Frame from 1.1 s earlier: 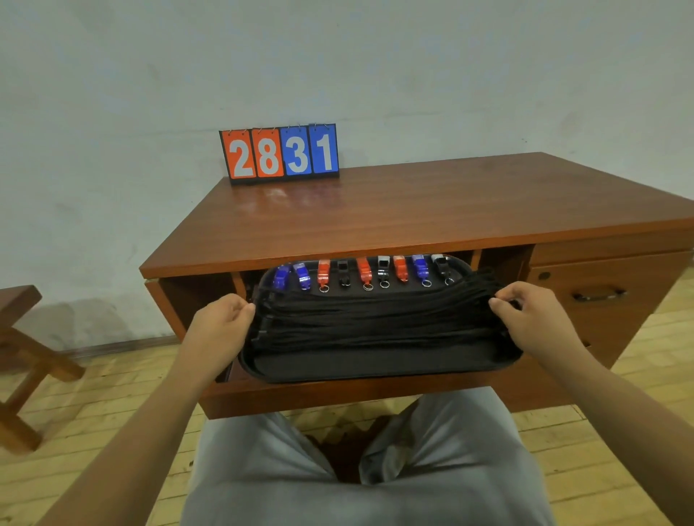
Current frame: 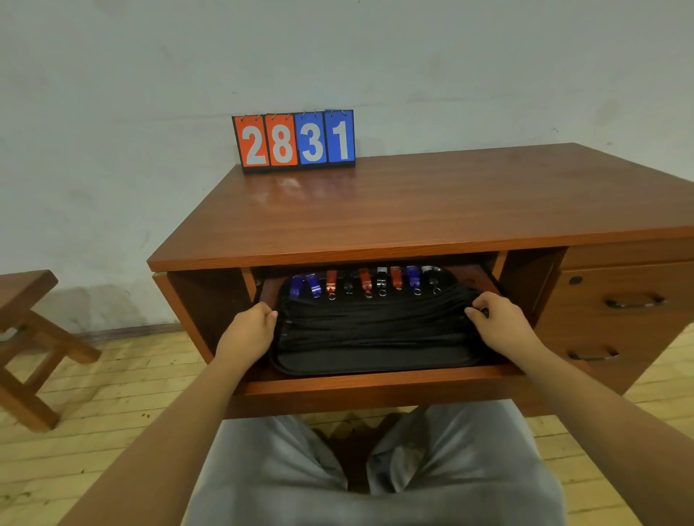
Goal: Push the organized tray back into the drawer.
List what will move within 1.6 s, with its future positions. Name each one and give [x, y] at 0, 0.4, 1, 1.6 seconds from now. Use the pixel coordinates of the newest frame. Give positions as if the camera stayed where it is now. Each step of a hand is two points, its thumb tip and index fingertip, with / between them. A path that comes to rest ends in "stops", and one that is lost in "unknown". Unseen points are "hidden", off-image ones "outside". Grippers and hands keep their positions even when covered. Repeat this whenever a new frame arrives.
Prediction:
black tray of whistles and cords: [376, 321] [376, 319] [371, 304] [369, 269]
wooden sliding drawer: [388, 388] [388, 388] [390, 361] [378, 295]
left hand: [273, 309]/[272, 316] [269, 314]/[263, 315] [314, 356]/[292, 318] [318, 289]/[289, 249]
right hand: [468, 308]/[472, 305] [474, 308]/[491, 290] [411, 347]/[425, 309] [400, 286]/[425, 246]

